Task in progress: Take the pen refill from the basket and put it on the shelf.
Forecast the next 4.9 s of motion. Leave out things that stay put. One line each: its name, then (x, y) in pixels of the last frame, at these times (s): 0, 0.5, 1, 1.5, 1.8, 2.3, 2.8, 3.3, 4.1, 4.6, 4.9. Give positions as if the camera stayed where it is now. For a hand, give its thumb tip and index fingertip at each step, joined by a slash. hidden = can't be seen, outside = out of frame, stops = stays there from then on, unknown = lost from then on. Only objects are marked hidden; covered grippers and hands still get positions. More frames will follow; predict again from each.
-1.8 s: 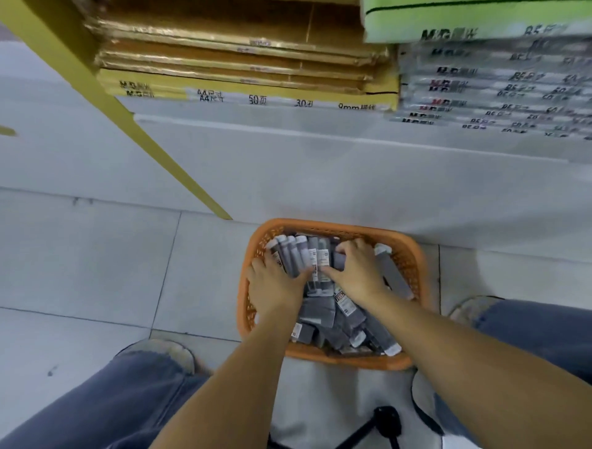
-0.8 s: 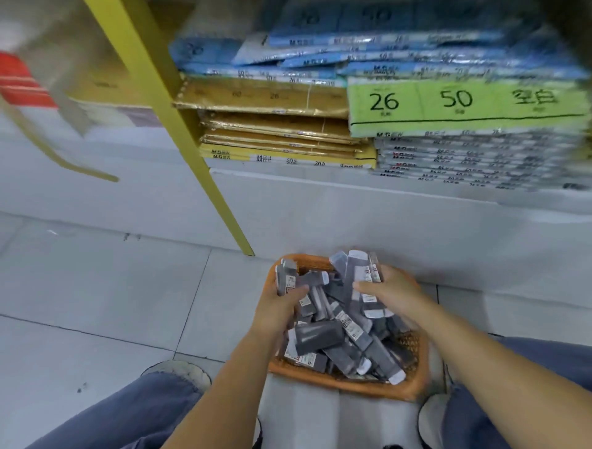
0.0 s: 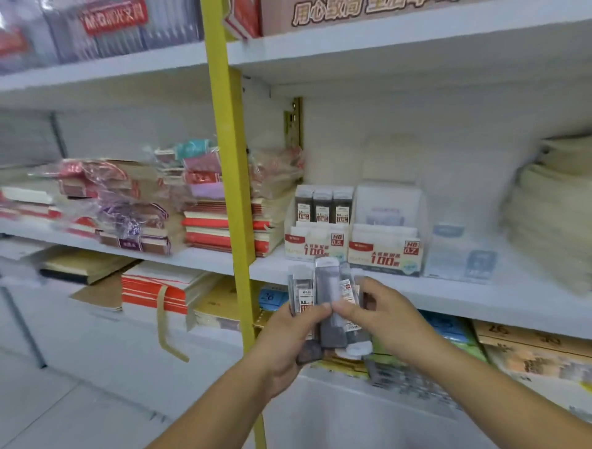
bunch of grey refill cases: (303, 310) (290, 303) (270, 287) (268, 272) (254, 243) (265, 239) (268, 239) (268, 250) (247, 249) (246, 248) (242, 247)
white-capped refill case: (350, 305) (331, 302) (342, 295) (338, 270) (340, 176) (337, 197) (333, 196) (329, 195) hidden hidden hidden
white-capped refill case: (330, 301) (312, 301) (295, 292) (288, 279) (268, 241) (278, 237) (282, 238) (284, 242) (289, 193) (278, 193) (279, 192)
left hand: (332, 311)/(334, 296) (323, 309)/(318, 292) (303, 298)/(298, 276) (298, 282)/(292, 264) (282, 246)/(277, 232) (295, 244)/(286, 229) (303, 247)/(298, 231) (296, 256)/(300, 244) (272, 248)/(271, 238) stops
right hand: (331, 298)/(331, 283) (324, 302)/(321, 280) (344, 287)/(331, 269) (358, 268)/(356, 248) (345, 161)/(348, 154) (335, 182)/(336, 170) (302, 206)/(303, 199) (302, 227)/(299, 212) (316, 177)/(314, 168) (291, 180)/(291, 170) (294, 177)/(297, 169)

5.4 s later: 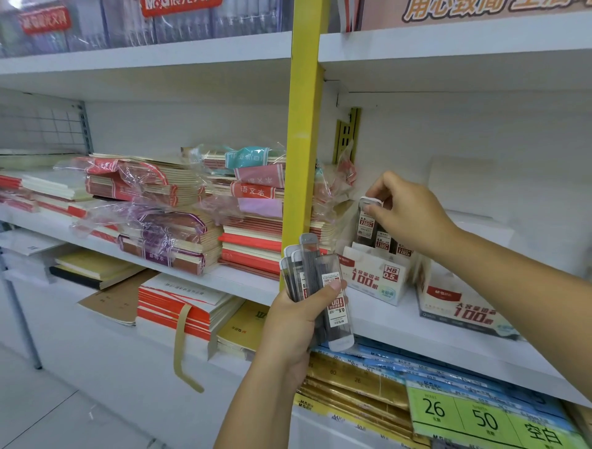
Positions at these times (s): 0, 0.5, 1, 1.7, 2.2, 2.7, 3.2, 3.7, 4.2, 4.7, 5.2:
bunch of grey refill cases: (305, 282) (304, 283) (298, 281) (299, 283) (325, 294) (307, 287) (305, 275) (312, 287) (315, 284) (318, 284) (369, 289)
white-capped refill case: (366, 226) (368, 220) (359, 247) (359, 247) (359, 247) (359, 247) (359, 247) hidden hidden hidden hidden
white-capped refill case: (335, 303) (334, 303) (328, 303) (331, 307) (375, 330) (384, 301) (367, 222) (359, 238) stops
grey-capped refill case: hidden hidden hidden hidden hidden hidden hidden (333, 273) (371, 285) (442, 206) (450, 240)
HB 0.5 refill display box: (373, 278) (371, 277) (369, 277) (376, 291) (382, 289) stops
left hand: (345, 291)/(335, 275) (344, 290)/(334, 275) (337, 289)/(331, 277) (338, 293)/(330, 277) (367, 297)/(367, 288) (349, 289)/(337, 278) (328, 285)/(328, 279) (337, 282)/(340, 265) (356, 303)/(349, 285) (344, 281)/(347, 289) (385, 289)/(389, 274)
right hand: (362, 203)/(369, 199) (368, 193)/(375, 190) (372, 238)/(369, 229) (383, 269)/(370, 243) (372, 335)/(372, 283) (410, 307)/(405, 282) (367, 202)/(367, 191) (366, 212)/(358, 199) (375, 247)/(371, 232) (457, 174)/(469, 152) (450, 220)/(449, 212)

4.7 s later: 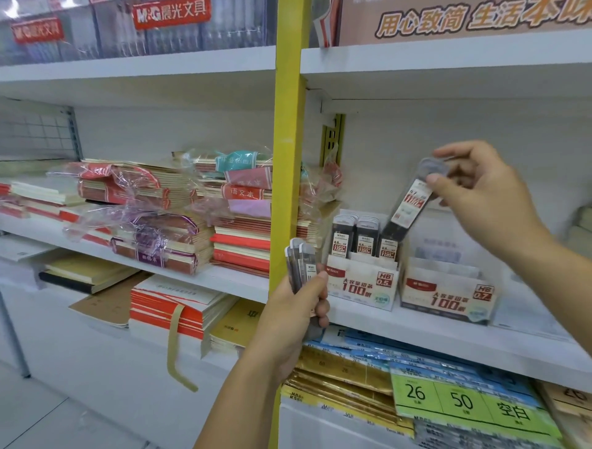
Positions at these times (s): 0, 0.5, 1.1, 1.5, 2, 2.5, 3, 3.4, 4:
bunch of grey refill cases: (304, 278) (352, 282) (359, 281) (336, 281) (300, 279) (309, 280) hidden hidden hidden
grey-capped refill case: (413, 203) (424, 235) (423, 240) stops
white-capped refill case: hidden hidden (385, 286) (412, 223) (364, 241) (360, 251) (360, 251) (360, 251) (367, 241)
white-capped refill case: hidden hidden (385, 280) (357, 276) (313, 273) (336, 283) (339, 226) (336, 239) (340, 240)
white-capped refill case: hidden hidden (348, 275) (327, 276) (294, 277) (309, 280) (298, 288) (293, 285) (302, 288)
left hand: (328, 274)/(330, 282) (366, 281)/(370, 267) (390, 282)/(390, 267) (353, 271)/(356, 270) (318, 266)/(326, 270) (344, 274)/(345, 267) (302, 272)/(312, 267) (298, 270)/(309, 269) (308, 279)/(316, 272)
right hand: (426, 174)/(435, 154) (425, 217)/(424, 209) (398, 253)/(391, 234) (429, 206)/(435, 199) (360, 228)/(365, 217) (336, 252)/(328, 240) (343, 206)/(342, 197) (343, 205)/(343, 208) (368, 215)/(366, 209)

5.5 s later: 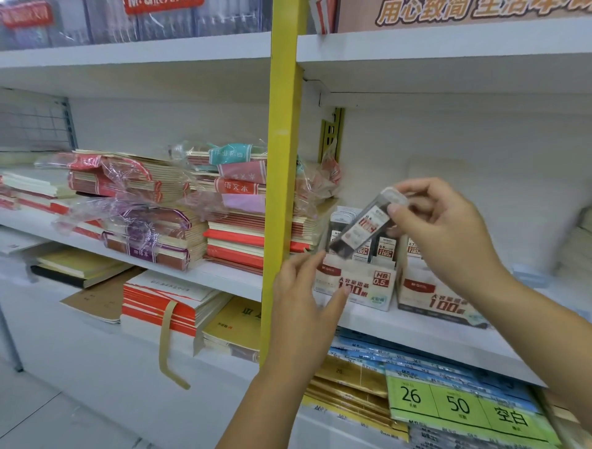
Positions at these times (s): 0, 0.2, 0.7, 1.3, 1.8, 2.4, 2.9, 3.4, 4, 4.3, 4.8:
white-capped refill case: (367, 224) (346, 218) (337, 236) hidden hidden hidden hidden (338, 237) (338, 237) (338, 237) hidden
bunch of grey refill cases: hidden hidden hidden hidden hidden outside outside outside (364, 359) (333, 321) (293, 283)
white-capped refill case: hidden hidden hidden hidden hidden hidden outside outside (421, 394) (429, 334) (343, 225)
white-capped refill case: hidden hidden hidden hidden hidden hidden hidden hidden (385, 369) (356, 330) (313, 294)
left hand: (346, 286)/(327, 244) (347, 292)/(325, 244) (337, 294)/(324, 250) outside outside outside outside outside (386, 351)/(391, 341) (349, 310)/(355, 305) (304, 274)/(305, 268)
right hand: (389, 206)/(388, 193) (356, 201)/(348, 189) (343, 216)/(338, 201) outside outside outside outside outside (405, 381)/(422, 313) (421, 317)/(444, 280) (341, 211)/(342, 191)

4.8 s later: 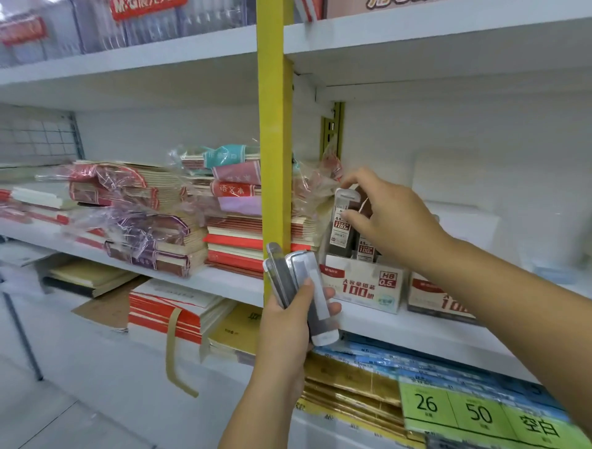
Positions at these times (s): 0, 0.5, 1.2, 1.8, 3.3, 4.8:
bunch of grey refill cases: (294, 287) (302, 284) (305, 293) (308, 289) (320, 287) (373, 300)
white-capped refill case: (343, 223) (339, 237) stops
white-capped refill case: (314, 297) (330, 297) (374, 279) (387, 207) (396, 238) (396, 238)
grey-capped refill case: hidden hidden hidden (321, 293) (371, 277) (439, 233)
left hand: (305, 277)/(306, 271) (329, 278)/(322, 269) (344, 300)/(328, 282) (325, 285)/(324, 272) (346, 299)/(352, 285) (388, 296)/(397, 297)
right hand: (341, 209)/(340, 187) (343, 227)/(336, 208) (383, 272)/(386, 256) (388, 193)/(400, 169) (385, 256)/(383, 238) (402, 268)/(393, 235)

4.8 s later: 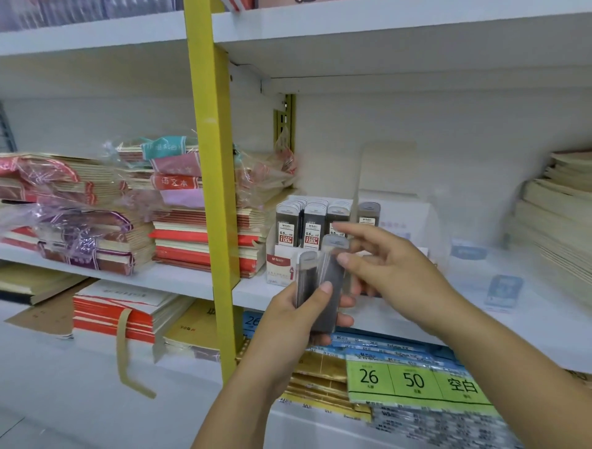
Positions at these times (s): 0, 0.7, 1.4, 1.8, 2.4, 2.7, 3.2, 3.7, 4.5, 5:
grey-capped refill case: (330, 280) (347, 276) (367, 225) (368, 220) (368, 220) (368, 220) (368, 220) (368, 220) hidden hidden
white-capped refill case: (306, 280) (302, 286) (303, 275) (327, 285) (356, 284) (384, 227) (311, 226) (309, 240) hidden hidden
left hand: (327, 281)/(338, 281) (330, 296)/(331, 284) (312, 272)/(328, 279) (340, 285)/(355, 297) (353, 302)/(355, 282) (343, 287)/(333, 259) (319, 293)/(302, 251) (316, 394)/(312, 357) outside outside
right hand: (339, 253)/(329, 222) (367, 258)/(363, 242) (371, 207)/(369, 204) (340, 266)/(325, 249) (378, 254)/(374, 237) (399, 209)/(405, 189) (307, 207)/(309, 196) (379, 337)/(366, 330) outside outside

